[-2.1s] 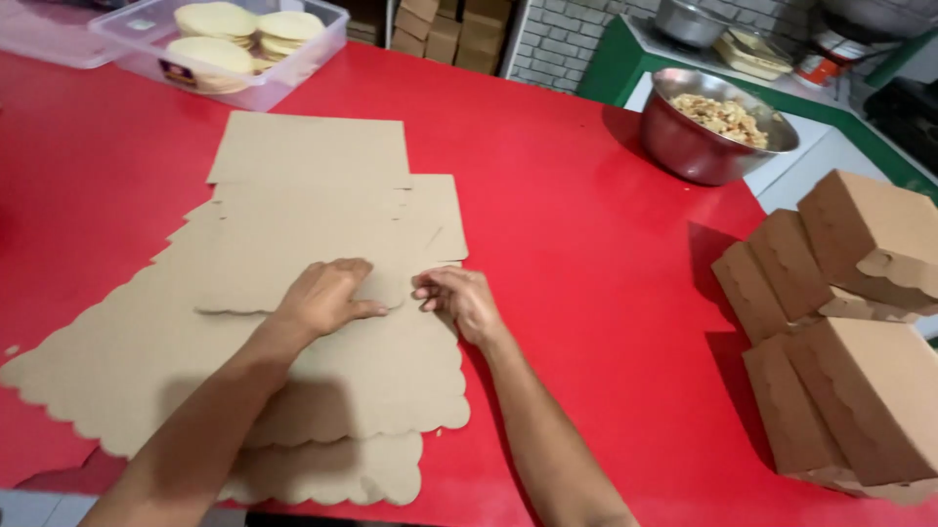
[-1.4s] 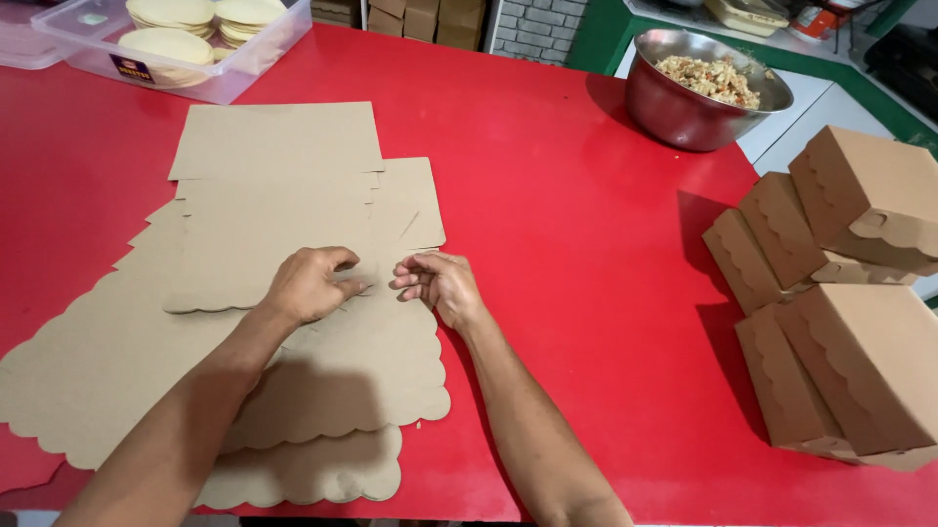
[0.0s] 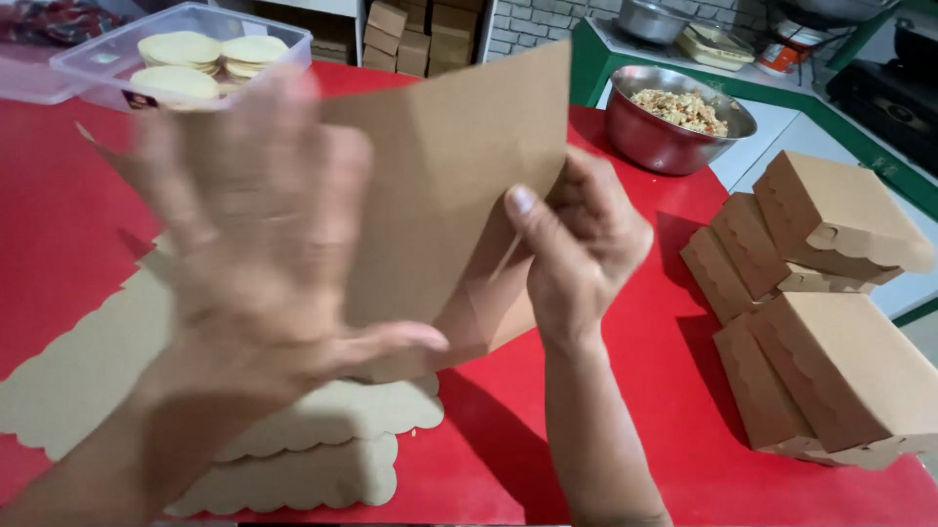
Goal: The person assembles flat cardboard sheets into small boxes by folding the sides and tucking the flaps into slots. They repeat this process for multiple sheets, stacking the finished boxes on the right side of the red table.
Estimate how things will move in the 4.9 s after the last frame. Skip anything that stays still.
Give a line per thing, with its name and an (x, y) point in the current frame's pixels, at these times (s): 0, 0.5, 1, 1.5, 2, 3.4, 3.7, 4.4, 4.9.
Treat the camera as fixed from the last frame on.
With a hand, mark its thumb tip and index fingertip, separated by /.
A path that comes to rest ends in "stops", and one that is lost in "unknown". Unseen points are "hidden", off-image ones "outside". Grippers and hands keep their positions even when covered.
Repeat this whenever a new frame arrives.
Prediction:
brown cardboard box blank with scalloped edges: (403, 212) (469, 304) (454, 344) (516, 429) (445, 333) (452, 361) (441, 356) (426, 268) (417, 188)
left hand: (429, 335)/(315, 144) (425, 356)/(423, 253) (431, 399)/(429, 394) (408, 480)/(411, 273) (398, 370)/(415, 344) (357, 357)/(391, 300) (306, 382)/(288, 279) (179, 203)/(165, 188) (261, 145)/(332, 94)
right hand: (520, 192)/(555, 141) (509, 305)/(545, 237) (650, 242)/(652, 230) (672, 290)/(671, 270) (602, 288)/(647, 206) (514, 337)/(549, 335) (525, 330)/(560, 329) (568, 253)/(603, 212) (511, 181)/(685, 46)

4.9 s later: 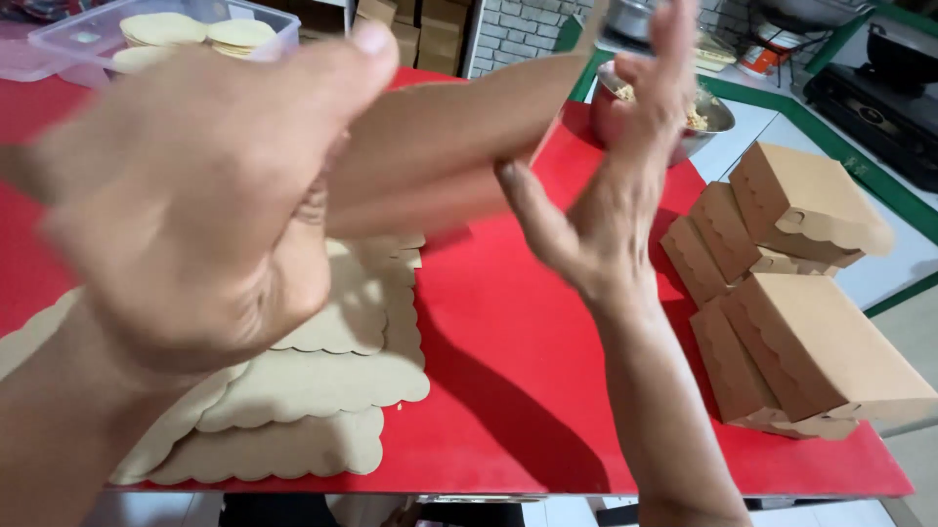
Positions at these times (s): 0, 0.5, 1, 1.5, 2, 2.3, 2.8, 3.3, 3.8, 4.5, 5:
brown cardboard box blank with scalloped edges: (418, 161) (391, 357) (423, 323) (413, 373) (420, 371) (416, 374) (423, 271) (400, 324) (378, 352) (407, 296) (376, 320)
left hand: (276, 107)/(345, 61) (409, 260)/(456, 252) (429, 345)/(481, 219) (411, 408)/(427, 310) (426, 410)/(419, 352) (395, 390)/(383, 379) (395, 295)/(360, 224) (447, 250)/(513, 219) (473, 420)/(504, 275) (521, 341)/(523, 338) (491, 394)/(492, 390)
right hand: (505, 160)/(669, 34) (462, 334)/(464, 229) (476, 301)/(490, 211) (448, 398)/(441, 311) (449, 403)/(479, 407) (476, 411)/(449, 359) (520, 340)/(560, 345) (523, 295)/(614, 206) (521, 383)/(552, 284) (614, 341)/(613, 339) (557, 396)/(557, 387)

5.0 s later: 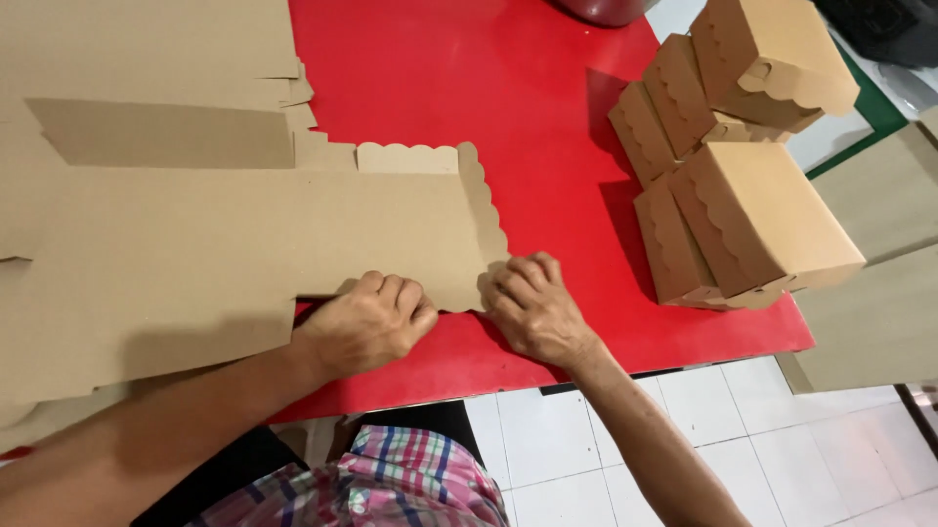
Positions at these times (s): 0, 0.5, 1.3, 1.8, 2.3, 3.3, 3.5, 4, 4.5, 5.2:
brown cardboard box blank with scalloped edges: (249, 234) (256, 233) (233, 248) (246, 235) (253, 222) (203, 168) (203, 127) (360, 153) (417, 188) (374, 260)
left hand: (409, 307)/(412, 302) (436, 274)/(403, 285) (285, 416)/(265, 324) (39, 361)/(51, 282) (108, 296)/(130, 295) (28, 66)/outside outside (173, 62)/(237, 64) (374, 69)/(355, 42) (346, 217)/(278, 206)
right hand: (484, 303)/(485, 292) (481, 271)/(483, 281) (436, 298)/(441, 230) (295, 382)/(278, 305) (325, 310)/(296, 286) (266, 254)/(259, 133) (315, 226)/(322, 199) (486, 208)/(475, 184) (520, 237)/(519, 196) (435, 323)/(438, 204)

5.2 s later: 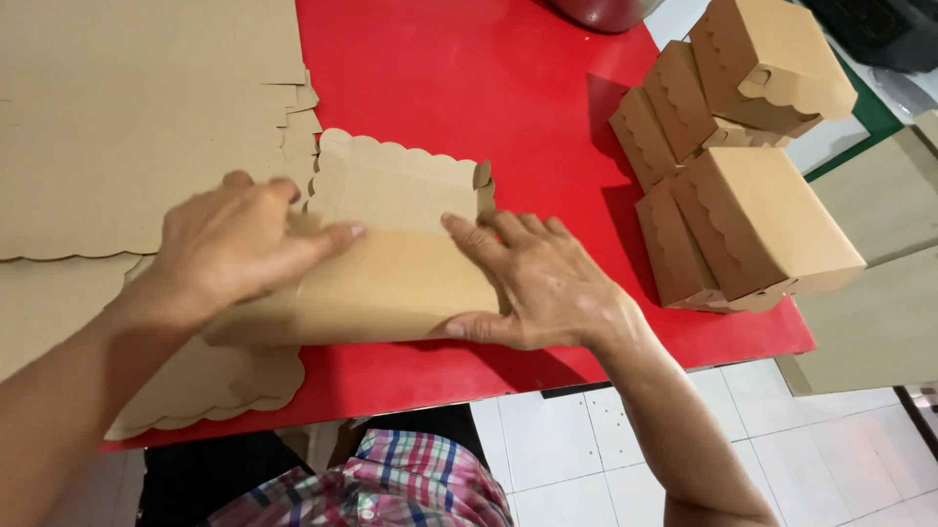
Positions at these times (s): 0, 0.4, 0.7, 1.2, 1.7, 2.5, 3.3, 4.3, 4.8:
brown cardboard box blank with scalloped edges: (388, 263) (380, 258) (390, 255) (410, 261) (408, 245) (306, 126) (212, 109) (301, 186) (295, 213)
left hand: (361, 222)/(293, 211) (404, 325)/(435, 249) (407, 319)/(439, 255) (414, 333)/(395, 270) (420, 274)/(363, 266) (205, 95)/(276, 119) (322, 268)/(305, 181) (97, 201)/(143, 158) (187, 223)/(204, 185)
right hand: (451, 325)/(451, 209) (442, 293)/(438, 220) (482, 255)/(459, 216) (538, 205)/(538, 170) (608, 229)/(605, 203) (279, 330)/(385, 159) (288, 334)/(293, 212) (410, 257)/(512, 148) (346, 247)/(423, 171)

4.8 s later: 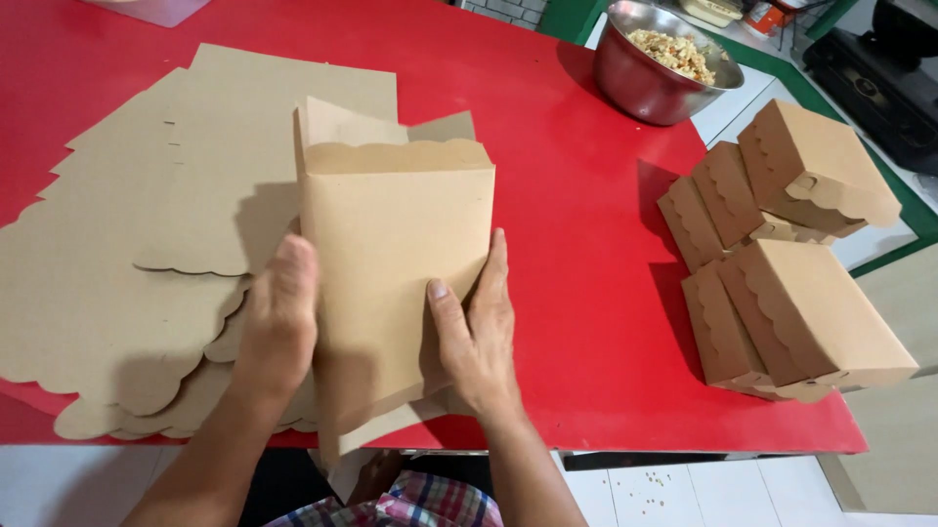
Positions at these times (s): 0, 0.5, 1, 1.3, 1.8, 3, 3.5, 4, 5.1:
brown cardboard box blank with scalloped edges: (396, 256) (381, 257) (410, 272) (495, 305) (476, 280) (418, 222) (380, 206) (385, 194) (439, 212)
left hand: (319, 256)/(327, 225) (344, 289)/(336, 211) (366, 317)/(301, 199) (460, 379)/(371, 208) (441, 321)/(420, 208) (396, 241)/(378, 199) (299, 239)/(332, 252) (287, 213)/(313, 236) (362, 247)/(268, 175)
right hand: (440, 290)/(504, 232) (403, 299)/(468, 245) (537, 332)/(496, 282) (594, 333)/(537, 250) (582, 293)/(552, 224) (447, 248)/(492, 189) (448, 217)/(471, 179) (430, 244)/(426, 214) (453, 262)/(442, 285)

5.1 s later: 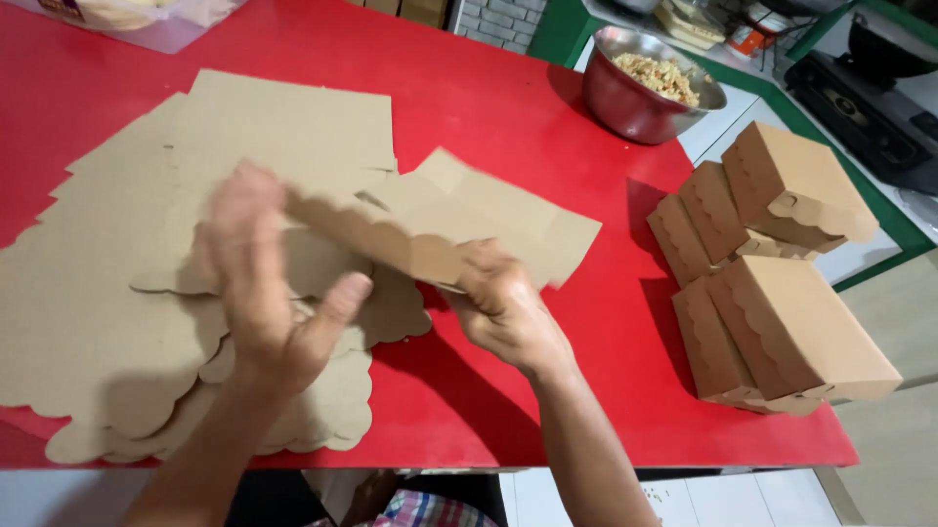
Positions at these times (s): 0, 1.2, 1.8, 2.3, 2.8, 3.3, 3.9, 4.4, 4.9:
brown cardboard box blank with scalloped edges: (432, 234) (420, 285) (361, 262) (361, 266) (349, 274) (344, 277) (336, 279) (326, 279) (314, 277)
left hand: (357, 270)/(266, 201) (351, 394)/(358, 380) (348, 310)/(361, 300) (369, 306)/(357, 294) (370, 331)/(371, 343) (367, 336)/(342, 371) (353, 339)/(342, 357) (362, 332)/(340, 340) (349, 343)/(340, 347)
right hand: (446, 282)/(435, 305) (571, 273)/(566, 245) (446, 336)/(438, 311) (444, 327)/(452, 319) (417, 350)/(420, 324) (412, 337)/(408, 326) (396, 343)/(395, 338) (408, 357)/(400, 352) (404, 354)/(400, 352)

